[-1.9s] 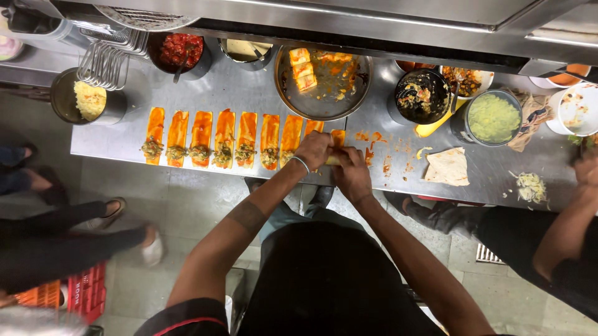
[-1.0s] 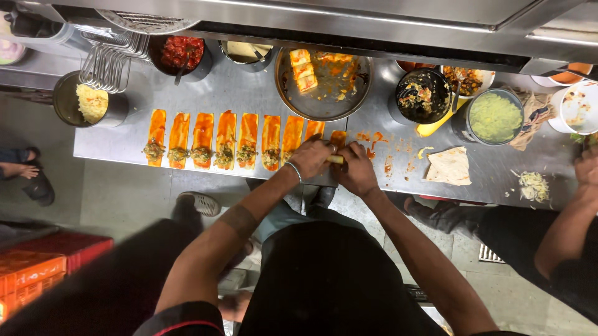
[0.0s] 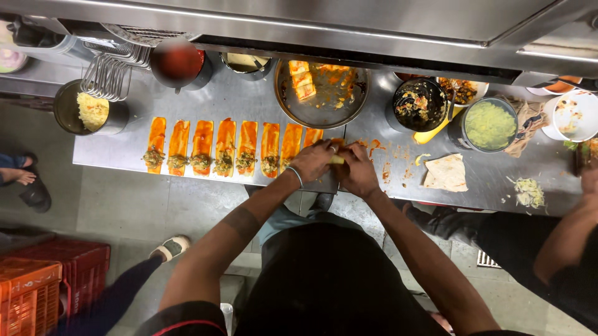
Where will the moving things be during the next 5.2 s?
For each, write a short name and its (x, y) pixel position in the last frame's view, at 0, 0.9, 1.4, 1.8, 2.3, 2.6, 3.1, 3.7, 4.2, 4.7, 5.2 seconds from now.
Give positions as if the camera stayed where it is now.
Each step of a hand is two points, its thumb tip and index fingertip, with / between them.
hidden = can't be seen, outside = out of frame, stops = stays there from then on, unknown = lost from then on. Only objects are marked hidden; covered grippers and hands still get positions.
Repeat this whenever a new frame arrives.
sauced zucchini strip with filling: (336, 158) (337, 155) (339, 146) (339, 142) (339, 143) (336, 145) (344, 155) (335, 168) (320, 119) (308, 102) (310, 104)
left hand: (331, 167)/(339, 145) (330, 161)/(336, 143) (333, 154)/(334, 138) (328, 154)/(335, 133) (341, 151)/(337, 143) (334, 142)/(338, 140) (337, 153)/(347, 152) (341, 171)/(334, 170) (313, 147)/(290, 130) (273, 173)/(261, 161) (301, 189)/(300, 182)
right hand: (335, 165)/(333, 150) (337, 160)/(337, 147) (339, 150)/(338, 136) (335, 145)/(338, 128) (344, 122)/(338, 140) (336, 160)/(343, 122) (339, 172)/(337, 138) (344, 168)/(335, 152) (320, 109)/(312, 112) (307, 87)/(310, 88) (328, 170)/(327, 163)

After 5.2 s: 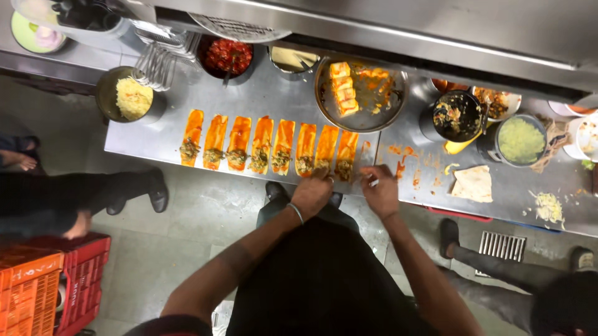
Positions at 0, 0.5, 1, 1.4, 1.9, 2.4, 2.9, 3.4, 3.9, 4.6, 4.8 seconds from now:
left hand: (330, 190)/(330, 184) (326, 184)/(332, 179) (325, 183)/(327, 178) (328, 182)/(333, 175) (329, 181)/(330, 173) (337, 169)/(334, 163) (340, 163)/(337, 159) (342, 152)/(343, 149) (344, 157)/(342, 154) (344, 156)/(343, 149) (343, 160)/(343, 152)
right hand: (360, 173)/(360, 167) (352, 188)/(348, 180) (350, 186)/(348, 178) (350, 185)/(346, 178) (344, 188)/(350, 165) (346, 169)/(345, 158) (346, 161)/(346, 149) (347, 151)/(347, 142) (346, 155)/(346, 149) (344, 172)/(340, 156) (343, 170)/(341, 155)

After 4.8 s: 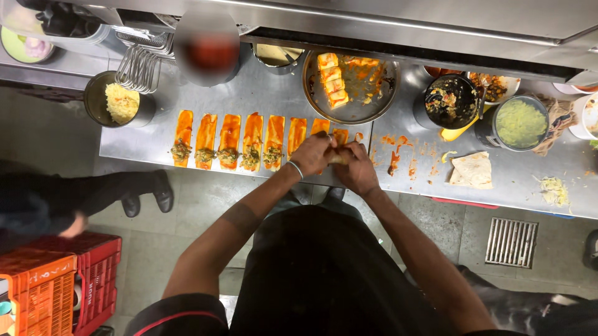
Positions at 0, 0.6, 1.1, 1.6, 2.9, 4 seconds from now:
right hand: (335, 163)/(332, 148) (337, 163)/(339, 141) (337, 160)/(334, 145) (337, 163)/(337, 141) (340, 157)/(344, 133) (341, 135)/(344, 148)

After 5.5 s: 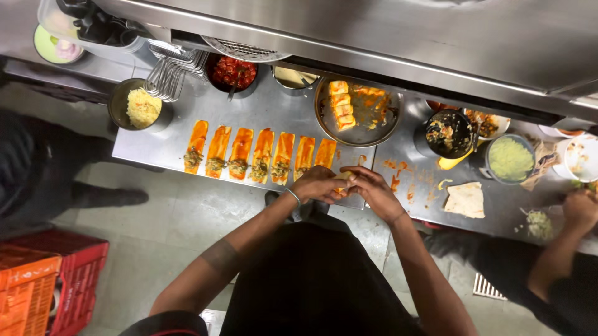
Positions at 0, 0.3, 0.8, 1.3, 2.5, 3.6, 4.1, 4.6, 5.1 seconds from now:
sauced zucchini strip with filling: (343, 184) (354, 175) (363, 95) (356, 81) (354, 86) stops
left hand: (350, 182)/(342, 190) (358, 178)/(342, 170) (327, 191)/(323, 184) (310, 197)/(307, 191) (308, 201)/(312, 191) (309, 192)/(309, 188) (316, 185)/(314, 176) (320, 176)/(316, 168) (320, 167)/(319, 164)
right hand: (352, 177)/(341, 171) (361, 170)/(348, 165) (362, 84)/(354, 80) (351, 61)/(350, 61) (336, 170)/(333, 159) (328, 195)/(327, 185) (319, 189)/(318, 167) (320, 170)/(318, 159) (320, 165)/(319, 158)

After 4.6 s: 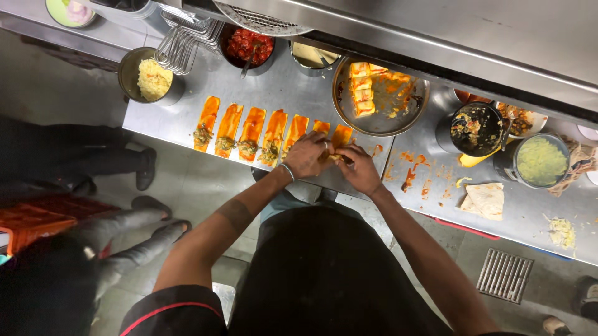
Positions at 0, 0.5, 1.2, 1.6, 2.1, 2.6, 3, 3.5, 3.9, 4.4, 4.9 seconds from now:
sauced zucchini strip with filling: (338, 149) (339, 148) (337, 147) (336, 148) (338, 147) (340, 148) (342, 145) (341, 143) (348, 139) (351, 144) (344, 140)
left hand: (332, 162)/(328, 154) (333, 154)/(332, 150) (341, 143)/(336, 141) (335, 143)/(338, 137) (335, 156)/(341, 142) (336, 157)/(341, 141) (341, 156)/(343, 144) (345, 151)/(342, 140) (343, 147)/(351, 137) (347, 148)/(349, 138) (347, 146)/(348, 132)
right hand: (332, 157)/(332, 146) (333, 152)/(332, 144) (337, 158)/(337, 138) (336, 156)/(336, 142) (336, 154)/(341, 136) (336, 155)/(343, 140) (335, 153)/(347, 131) (337, 153)/(339, 137) (344, 152)/(348, 146) (349, 151)/(352, 140) (342, 149)/(341, 136)

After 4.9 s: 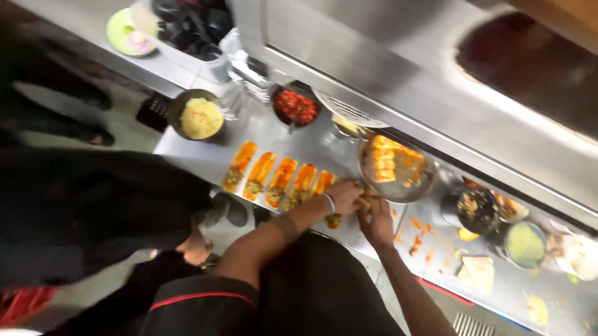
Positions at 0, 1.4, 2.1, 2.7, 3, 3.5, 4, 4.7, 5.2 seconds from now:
sauced zucchini strip with filling: (363, 202) (360, 199) (357, 201) (361, 199) (362, 199) (373, 201) (358, 206) (405, 187) (406, 167)
left hand: (363, 206)/(364, 193) (349, 205)/(360, 191) (358, 206)/(357, 197) (352, 202)/(361, 196) (355, 206)/(360, 191) (369, 197)/(372, 202) (359, 206)/(359, 212) (384, 205)/(372, 189) (356, 210)/(348, 202)
right hand: (360, 209)/(362, 198) (360, 207)/(367, 191) (357, 215)/(365, 199) (363, 207)/(368, 188) (365, 193)/(365, 188) (364, 216)/(383, 184) (358, 211)/(363, 192) (413, 183)/(404, 174) (401, 144)/(400, 145)

